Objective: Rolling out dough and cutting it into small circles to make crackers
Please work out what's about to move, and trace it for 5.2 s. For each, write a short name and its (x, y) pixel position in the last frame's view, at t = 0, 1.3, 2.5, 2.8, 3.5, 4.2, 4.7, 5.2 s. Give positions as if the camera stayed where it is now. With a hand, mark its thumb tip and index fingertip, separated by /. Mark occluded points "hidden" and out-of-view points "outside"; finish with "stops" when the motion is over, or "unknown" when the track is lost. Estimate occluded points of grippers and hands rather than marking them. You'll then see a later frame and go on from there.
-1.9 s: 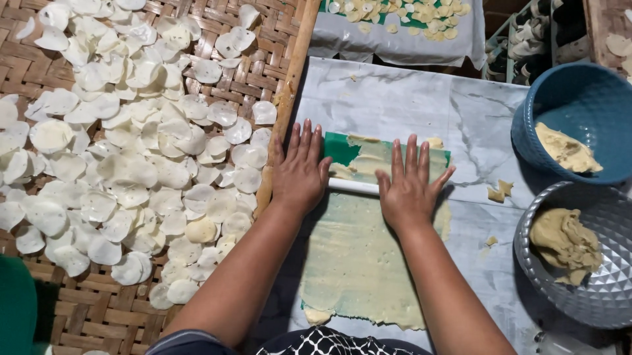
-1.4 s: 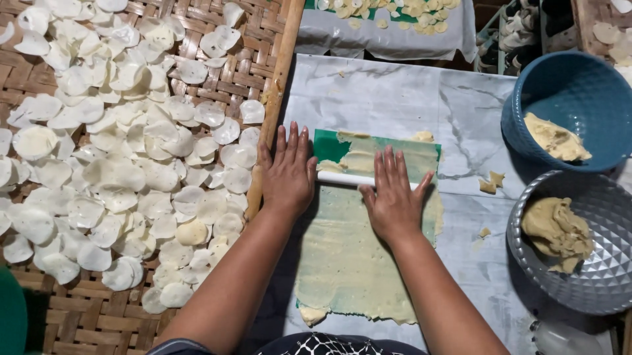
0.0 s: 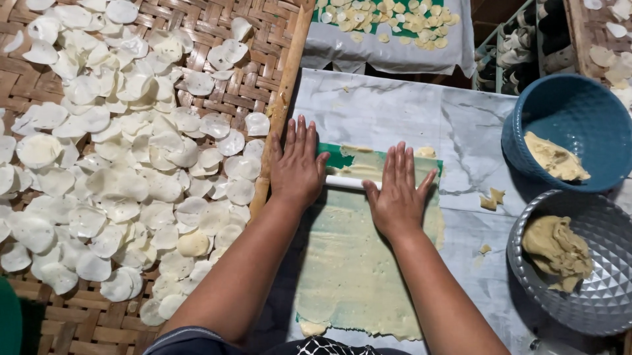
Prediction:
white rolling pin: (353, 183) (358, 177) (348, 216) (343, 218) (356, 174) (356, 175) (356, 175) (353, 180)
small dough scrap: (426, 152) (426, 152) (407, 142) hidden hidden hidden hidden hidden
left hand: (329, 151)/(311, 125) (289, 176)/(278, 140) (310, 225)/(316, 201) (313, 221)/(321, 203) (319, 170)/(335, 145) (335, 162)/(323, 132) (330, 158)/(319, 131) (325, 154)/(313, 128)
right hand: (365, 182)/(392, 150) (365, 193)/(375, 176) (410, 142)/(420, 136) (336, 172)/(340, 165) (372, 188)/(371, 168) (365, 180)/(389, 151) (381, 188)/(373, 173) (372, 179)/(380, 152)

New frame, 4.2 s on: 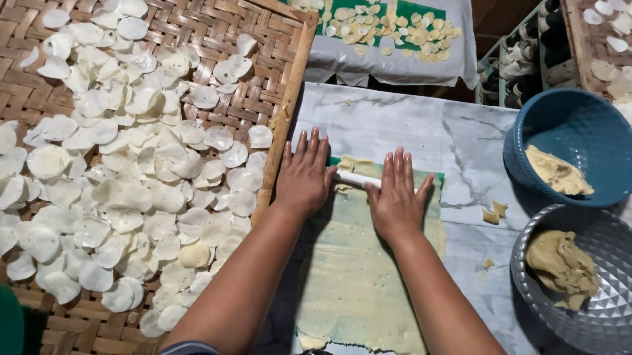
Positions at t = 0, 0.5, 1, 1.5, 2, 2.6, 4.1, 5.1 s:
white rolling pin: (357, 179) (357, 180) (355, 185) (351, 188) (346, 199) (352, 174) stops
left hand: (336, 167)/(325, 138) (332, 163)/(321, 137) (327, 159)/(315, 134) (327, 166)/(310, 136) (326, 195)/(309, 164) (333, 138)/(315, 116) (334, 160)/(324, 131) (334, 152)/(318, 127)
right hand: (366, 185)/(389, 157) (381, 193)/(374, 178) (373, 184)/(381, 157) (367, 188)/(380, 158) (357, 224)/(378, 194) (367, 154)/(385, 129) (375, 189)/(377, 160) (358, 181)/(382, 149)

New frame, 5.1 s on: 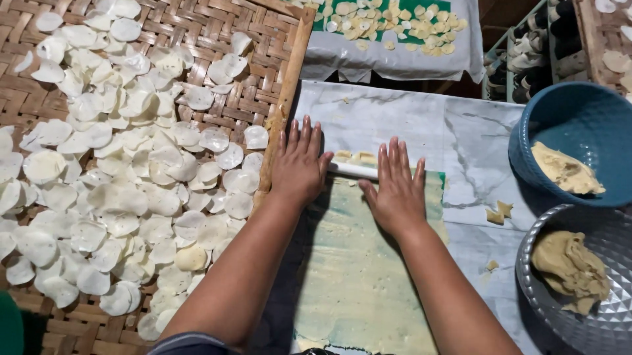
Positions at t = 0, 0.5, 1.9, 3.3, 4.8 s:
white rolling pin: (354, 171) (347, 181) (352, 171) (383, 293) (372, 293)
left hand: (333, 152)/(317, 126) (324, 173)/(308, 148) (324, 142)/(314, 110) (353, 288)/(350, 251) (333, 313)/(333, 292)
right hand: (359, 180)/(383, 148) (367, 181)/(375, 158) (356, 182)/(375, 153) (419, 303)/(423, 272) (556, 156)/(579, 161)

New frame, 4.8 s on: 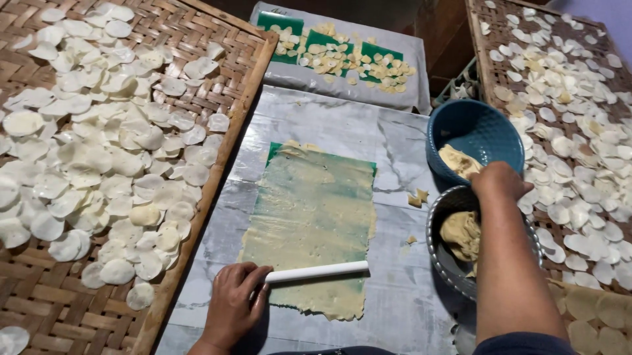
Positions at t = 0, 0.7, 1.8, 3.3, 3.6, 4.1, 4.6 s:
white rolling pin: (304, 273) (295, 274) (284, 194) (299, 164) (295, 166) (309, 160) (304, 160)
small lump of pale dough: hidden (446, 157) (270, 165) stops
left hand: (266, 288)/(268, 269) (253, 292)/(255, 273) (252, 197)/(252, 187) (273, 157)/(271, 150) (266, 161)/(268, 155) (285, 133)/(277, 120) (273, 141)/(275, 133)
right hand: (471, 176)/(490, 182) (451, 150)/(453, 153) (311, 205)/(312, 191) (322, 173)/(322, 165) (320, 180)/(313, 167) (310, 151)/(329, 139) (330, 175)/(327, 160)

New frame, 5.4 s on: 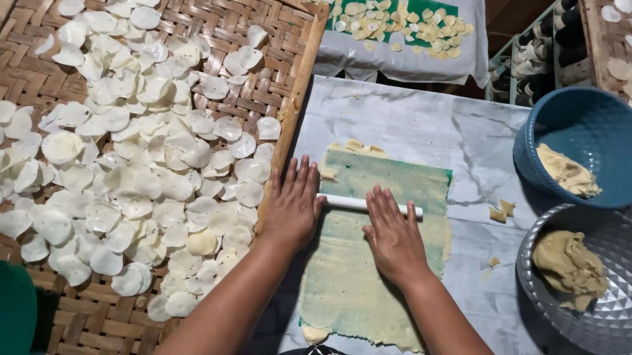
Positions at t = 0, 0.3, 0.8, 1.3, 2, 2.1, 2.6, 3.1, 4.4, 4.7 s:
white rolling pin: (355, 204) (350, 219) (353, 182) (359, 202) (360, 185) (362, 184) (358, 226) (363, 206) (371, 191) (369, 192)
left hand: (325, 195)/(314, 165) (309, 227)/(314, 197) (318, 166)/(319, 145) (323, 195)/(318, 165) (331, 148)/(327, 127) (333, 147)/(327, 123) (325, 219)/(314, 187) (326, 182)/(319, 156) (351, 154)/(340, 127) (346, 163)/(337, 133)
right hand: (363, 225)/(367, 196) (370, 235)/(368, 214) (373, 198)/(370, 177) (371, 224)/(370, 197) (393, 208)/(387, 186) (392, 205)/(389, 182) (394, 257)/(394, 235) (395, 235)/(391, 207) (389, 200)/(411, 175) (383, 196)/(409, 175)

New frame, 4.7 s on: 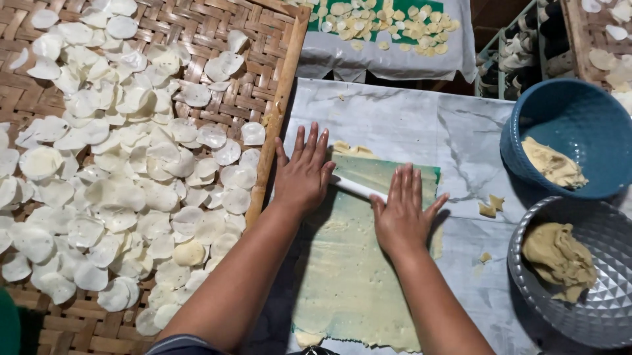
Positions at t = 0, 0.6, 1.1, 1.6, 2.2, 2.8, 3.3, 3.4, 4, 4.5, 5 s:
white rolling pin: (358, 189) (347, 222) (424, 192) (437, 179) (477, 202) (488, 225) stops
clear plastic cup cutter: hidden outside outside outside outside outside outside (465, 354) (435, 341) hidden hidden
left hand: (334, 162)/(325, 132) (317, 294)/(303, 257) (320, 312)/(304, 276) (317, 315)/(301, 276) (321, 315)/(311, 279) (315, 307)/(298, 270) (314, 305)/(290, 267) (314, 305)/(289, 267) (315, 310)/(291, 271) (316, 308)/(288, 272) (317, 304)/(289, 270)
right hand: (374, 193)/(398, 170) (364, 236)/(365, 217) (436, 224)/(441, 195) (416, 165)/(442, 146) (467, 229)/(484, 206) (538, 348)/(576, 320) (456, 349)/(463, 310) (444, 343)/(451, 305) (425, 337)/(419, 295) (413, 296)/(415, 301) (410, 299)/(411, 299)

